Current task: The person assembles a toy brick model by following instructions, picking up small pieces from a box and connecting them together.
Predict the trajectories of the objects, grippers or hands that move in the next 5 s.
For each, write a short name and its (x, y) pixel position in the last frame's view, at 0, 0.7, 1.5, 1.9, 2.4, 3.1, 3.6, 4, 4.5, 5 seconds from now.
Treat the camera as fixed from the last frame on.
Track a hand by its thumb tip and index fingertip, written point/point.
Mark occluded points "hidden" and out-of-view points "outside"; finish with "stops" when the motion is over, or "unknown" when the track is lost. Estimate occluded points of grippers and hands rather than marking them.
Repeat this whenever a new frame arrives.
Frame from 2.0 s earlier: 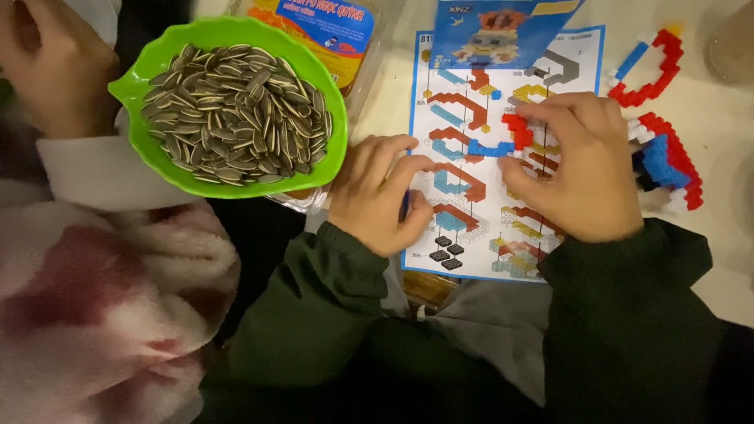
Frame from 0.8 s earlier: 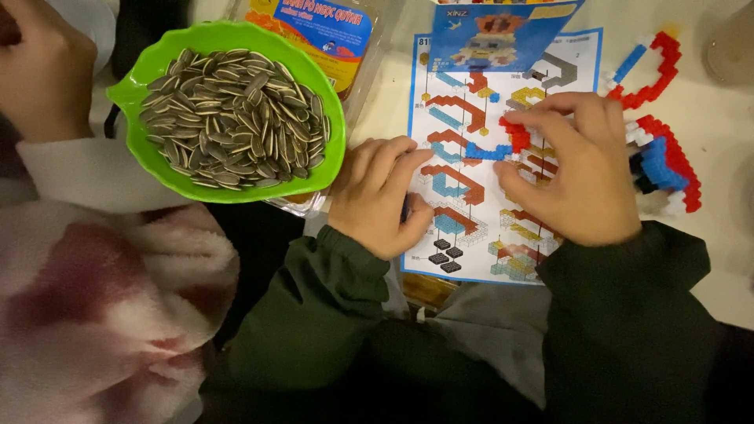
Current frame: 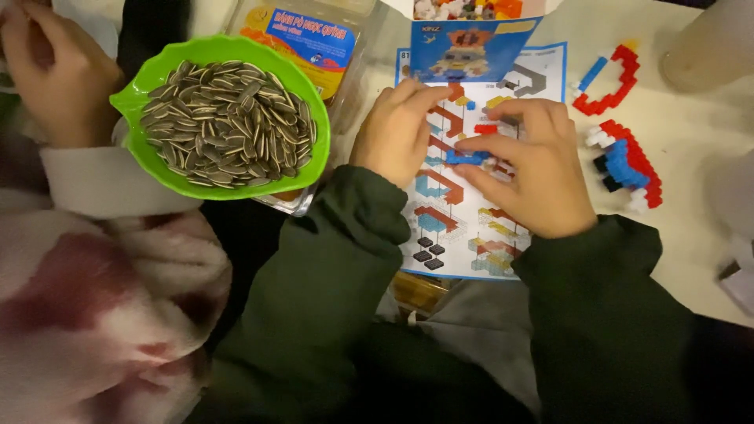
small blue brick: (470, 105) (470, 107) (451, 157) stops
left hand: (417, 117)/(450, 90) (462, 112)/(463, 98) (440, 154)/(443, 145) (439, 157)/(444, 150) (437, 157)/(438, 157) stops

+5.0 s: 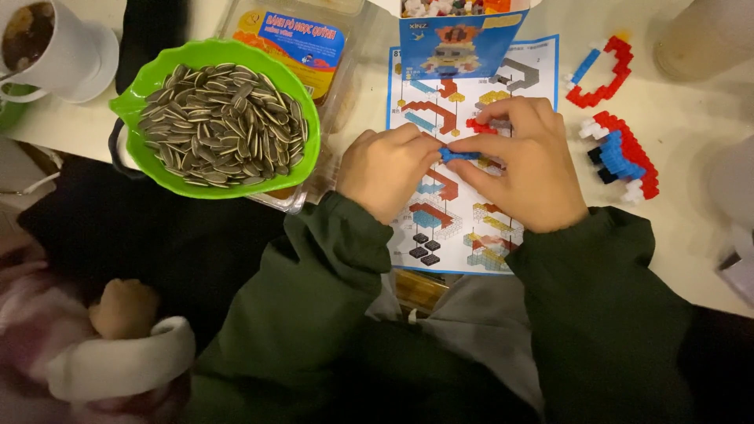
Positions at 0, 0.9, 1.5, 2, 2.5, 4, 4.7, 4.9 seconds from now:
left hand: (428, 150)/(433, 154) (441, 178)/(446, 168) (421, 177)/(424, 137) (413, 171)/(412, 133) (402, 175)/(402, 138) (401, 174)/(401, 143) (402, 173)/(401, 139) (402, 172)/(399, 135)
right hand: (452, 162)/(452, 145) (460, 163)/(457, 146) (465, 161)/(459, 145) (462, 160)/(461, 144) (464, 158)/(460, 136) (456, 161)/(455, 137) (457, 167)/(464, 132) (458, 166)/(463, 132)

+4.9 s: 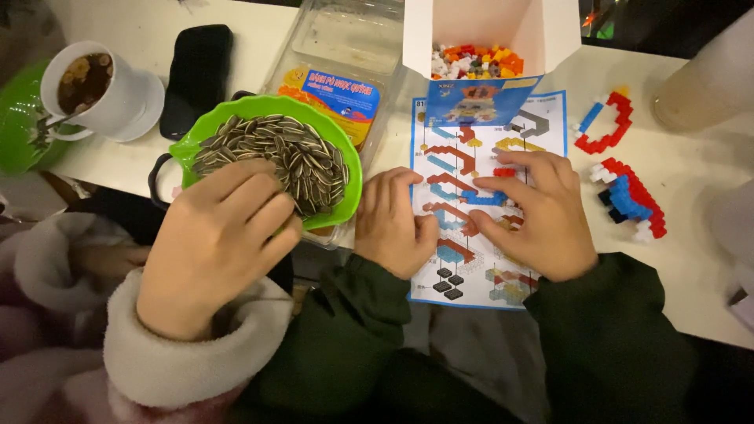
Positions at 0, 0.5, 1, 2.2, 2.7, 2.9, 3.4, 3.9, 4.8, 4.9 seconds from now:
open blue cardboard box of bricks: (481, 71) (481, 71) (481, 71) (486, 80) (489, 88) (490, 88) (495, 89) (493, 94) (490, 86) (487, 86)
left hand: (419, 218)/(417, 184) (417, 219)/(415, 183) (417, 220)/(417, 187) (416, 219)/(408, 164) (429, 214)/(423, 137) (422, 213)/(423, 141) (422, 214)/(427, 143) (420, 218)/(427, 147) (405, 226)/(423, 146) (405, 230)/(424, 146)
right hand: (473, 213)/(478, 182) (473, 215)/(481, 181) (475, 220)/(486, 182) (516, 124)/(506, 132) (507, 142)/(499, 138) (508, 126)/(516, 152) (461, 105)/(465, 93) (488, 132)/(496, 128) (491, 73)/(481, 60) (482, 80)/(471, 63)

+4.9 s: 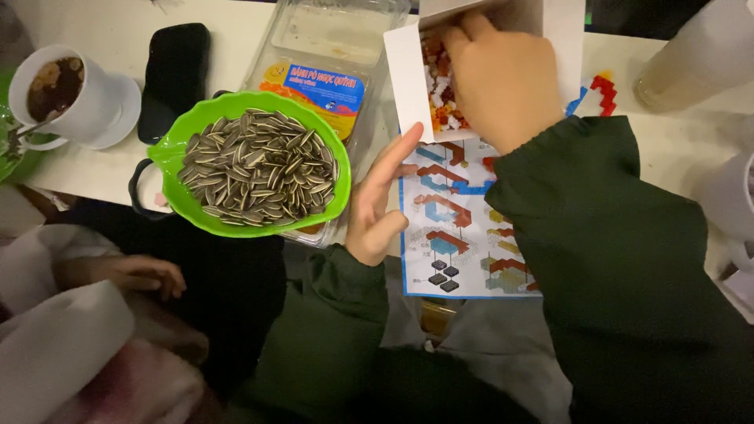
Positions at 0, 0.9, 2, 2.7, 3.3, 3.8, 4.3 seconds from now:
small white brick: hidden hidden hidden (478, 79) (471, 219) (464, 218) (464, 218)
right hand: (471, 66)/(458, 50) (482, 118)/(476, 98) (466, 86)/(459, 81) (487, 74)/(482, 73) (482, 221)/(476, 209) (501, 88)/(522, 123) (496, 95)/(506, 113)

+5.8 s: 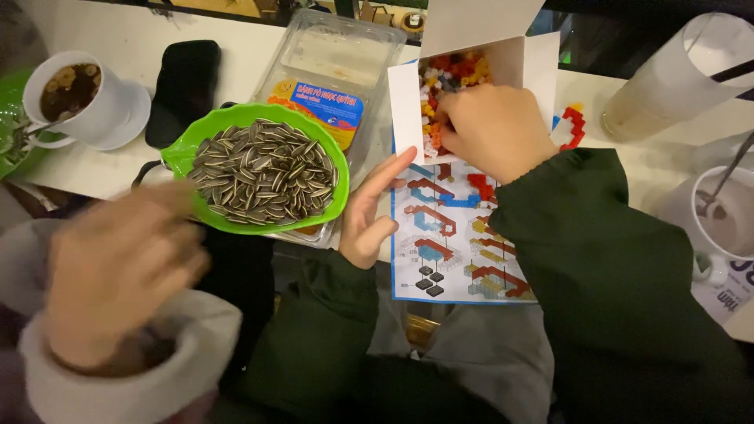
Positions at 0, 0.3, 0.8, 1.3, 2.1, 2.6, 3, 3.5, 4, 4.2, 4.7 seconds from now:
small white brick: (447, 228) (447, 228) (447, 228) (447, 228) (468, 234) (447, 219) (449, 228) (449, 230) (447, 228) (449, 229) hidden
small red brick: hidden hidden hidden (490, 89) (477, 232) (465, 215) (457, 225) stops
left hand: (392, 227)/(409, 151) (395, 224)/(416, 155) (397, 228)/(418, 156) (418, 204)/(416, 120) (457, 241)/(462, 232) (443, 223)/(446, 215) (443, 229)/(449, 224) (445, 230)/(450, 226) (441, 230)/(448, 224) stops
right hand: (448, 126)/(451, 120) (490, 81)/(494, 83) (455, 106)/(462, 119) (493, 101)/(498, 85) (477, 239)/(478, 228) (469, 222)/(464, 212) (458, 231)/(459, 217) stops

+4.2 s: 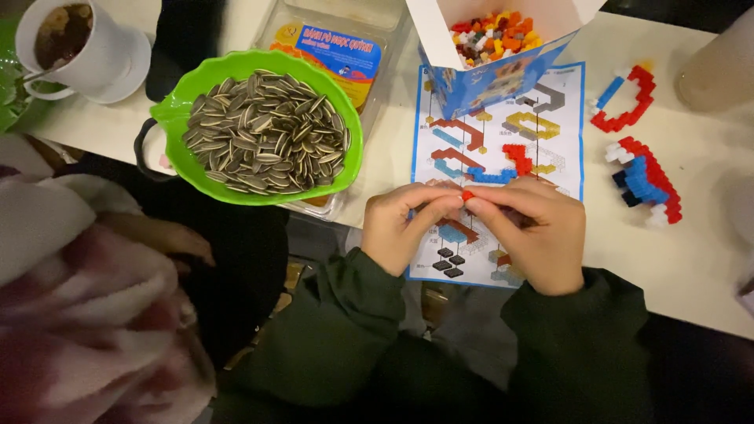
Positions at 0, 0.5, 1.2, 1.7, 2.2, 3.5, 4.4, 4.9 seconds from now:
small red brick: (467, 196) (470, 195) (471, 195) (470, 194) (472, 193) (467, 182) (466, 177) (462, 172)
left hand: (457, 203)/(463, 194) (459, 200)/(465, 191) (457, 197)/(467, 187) (457, 198)/(467, 189) (462, 199)/(472, 190) (464, 193)/(462, 179) (460, 183)/(461, 179) (440, 184)/(460, 150)
right hand: (474, 202)/(472, 189) (473, 202)/(475, 188) (472, 203)/(477, 191) (470, 202)/(475, 188) (472, 201)/(476, 184) (478, 186)/(475, 162) (482, 189)/(481, 171) (473, 191)/(479, 166)

